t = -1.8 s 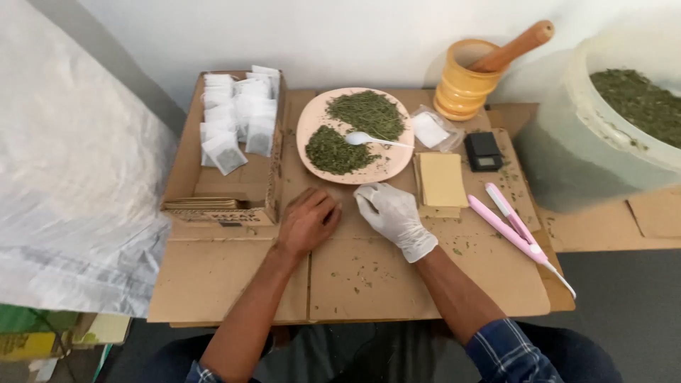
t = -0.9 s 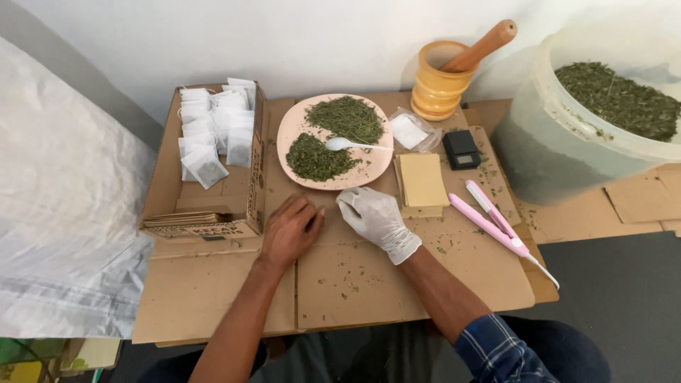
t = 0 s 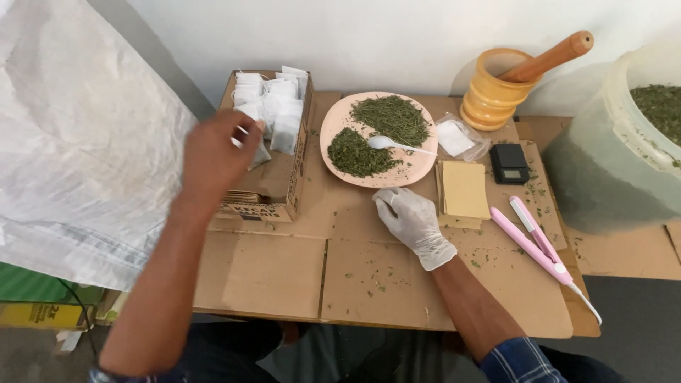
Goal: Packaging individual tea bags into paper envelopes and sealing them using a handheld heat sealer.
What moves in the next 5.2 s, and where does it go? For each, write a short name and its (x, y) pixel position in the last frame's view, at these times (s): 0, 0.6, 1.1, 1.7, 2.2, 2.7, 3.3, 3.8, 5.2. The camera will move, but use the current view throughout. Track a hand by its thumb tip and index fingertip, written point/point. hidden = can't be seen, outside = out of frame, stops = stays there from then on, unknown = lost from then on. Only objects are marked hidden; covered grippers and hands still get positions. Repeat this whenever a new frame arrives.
white filled tea bag: (257, 154) (255, 152) (254, 138) (253, 126) (240, 125) (246, 137) (256, 132) (342, 168) (403, 201)
left hand: (258, 129)/(256, 130) (253, 145)/(249, 121) (243, 148)/(246, 124) (240, 128)/(246, 110) (236, 131)/(235, 111) (240, 146)/(245, 124) (251, 138)/(252, 111) (331, 154)/(332, 147) (377, 185)/(381, 186)
right hand: (376, 201)/(378, 200) (376, 200)/(377, 198) (377, 199)/(377, 196) (377, 197)/(376, 196) (377, 198)/(375, 194) (286, 208)/(288, 176) (307, 211)/(301, 197) (331, 198)/(355, 171) (411, 180)/(409, 178)

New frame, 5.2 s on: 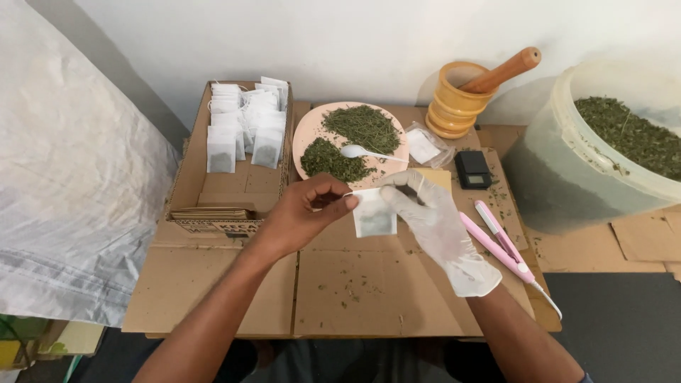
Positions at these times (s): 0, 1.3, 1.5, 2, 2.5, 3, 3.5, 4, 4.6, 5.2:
white filled tea bag: (375, 212) (355, 210) (347, 214) (350, 215) (387, 230) (398, 227) (406, 229) (417, 219) (407, 243) (382, 233)
pink handheld heat sealer: (498, 243) (498, 243) (498, 236) (504, 238) (501, 196) (437, 204) (447, 183) (452, 182) (442, 194) (446, 231)
left hand: (348, 197)/(353, 197) (306, 191)/(321, 206) (311, 189)/(328, 206) (311, 189)/(330, 207) (351, 198)/(359, 218) (365, 191)/(379, 211) (389, 233)/(373, 219) (401, 262)/(394, 230) (393, 260)/(379, 199) (376, 250)/(358, 177)
right hand: (382, 190)/(380, 188) (449, 205)/(453, 184) (477, 241)/(508, 217) (496, 250)/(515, 236) (465, 223)/(466, 204) (418, 233)/(419, 214) (427, 217)/(429, 200) (429, 223)/(432, 203) (424, 234)/(420, 206) (450, 263)/(440, 197)

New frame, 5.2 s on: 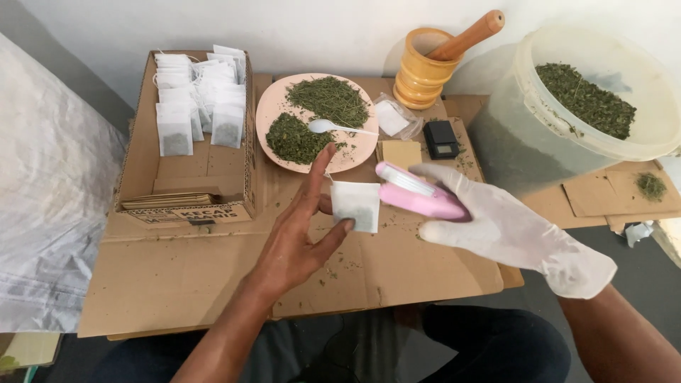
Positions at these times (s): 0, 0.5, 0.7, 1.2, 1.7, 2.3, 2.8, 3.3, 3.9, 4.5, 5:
white filled tea bag: (355, 206) (369, 220) (368, 219) (372, 226) (371, 227) (370, 227) (367, 224) (369, 225) (363, 223) (347, 197) (335, 196)
pink handheld heat sealer: (421, 197) (406, 228) (400, 222) (394, 222) (393, 220) (390, 219) (385, 218) (387, 218) (379, 213) (363, 186) (349, 183)
left hand: (350, 224)/(327, 149) (359, 235)/(355, 175) (361, 233)/(358, 178) (363, 235)/(363, 182) (364, 236)/(362, 181) (364, 238)/(358, 178) (361, 237)/(350, 170) (362, 239)/(351, 173) (358, 236)/(346, 167) (341, 208)/(331, 137) (329, 200)/(317, 141)
right hand: (424, 231)/(412, 166) (410, 256)/(395, 207) (407, 249)/(395, 205) (397, 243)/(390, 199) (392, 241)/(388, 198) (394, 238)/(390, 201) (387, 235)/(384, 202) (389, 236)/(387, 200) (385, 227)/(384, 197) (363, 199)/(362, 172) (348, 197)/(350, 170)

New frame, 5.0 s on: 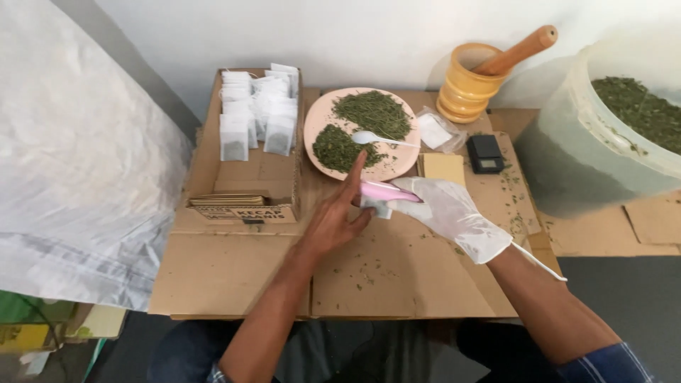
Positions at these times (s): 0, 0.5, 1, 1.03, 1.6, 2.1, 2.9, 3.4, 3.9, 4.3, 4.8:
left hand: (371, 208)/(363, 152) (371, 215)/(361, 159) (368, 212)/(353, 157) (369, 213)/(353, 157) (369, 219)/(355, 164) (371, 218)/(357, 162) (371, 217)/(354, 164) stops

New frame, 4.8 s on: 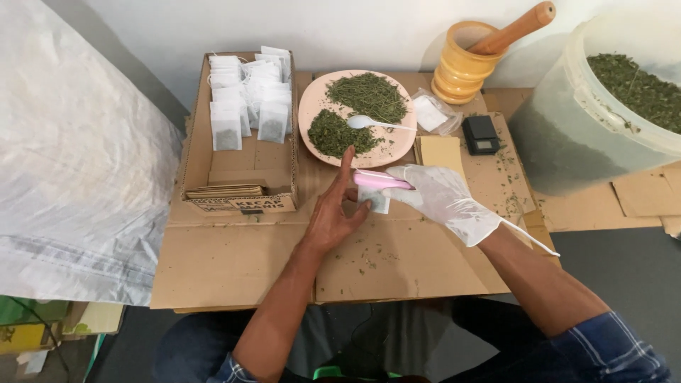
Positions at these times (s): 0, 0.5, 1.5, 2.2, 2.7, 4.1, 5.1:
pink handheld heat sealer: (384, 181) (379, 183) (378, 182) (394, 179) (392, 178) (520, 177) (542, 189)
right hand: (387, 194)/(387, 171) (386, 193)/(386, 170) (386, 192)/(386, 169) (388, 194)/(388, 171) (387, 194)/(389, 171) (490, 195)/(506, 171) (486, 193)/(505, 170)

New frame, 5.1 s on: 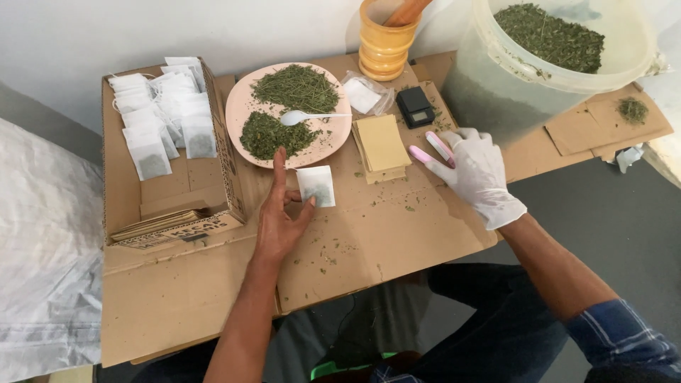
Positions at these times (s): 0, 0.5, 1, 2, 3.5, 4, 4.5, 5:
white filled tea bag: (316, 186) (315, 187) (314, 187) (332, 193) (317, 201) (318, 205) (309, 200) (329, 182)
pink handheld heat sealer: (443, 160) (435, 178) stops
tan paper envelope: (382, 143) (379, 142) (384, 142) (343, 211) (304, 238) (296, 242) (284, 228) (273, 215)
left hand: (311, 199)/(274, 150) (310, 199)/(273, 151) (310, 199)/(273, 149) (323, 209)/(284, 141) (305, 217)/(273, 143) (307, 218)/(274, 140) (298, 213)/(273, 148) (266, 200)/(207, 144)
right hand: (426, 164)/(440, 137) (385, 173)/(384, 159) (395, 159)/(394, 158) (356, 172)/(346, 169) (322, 194)/(308, 160) (315, 201)/(281, 173) (312, 190)/(301, 175) (329, 165)/(329, 149)

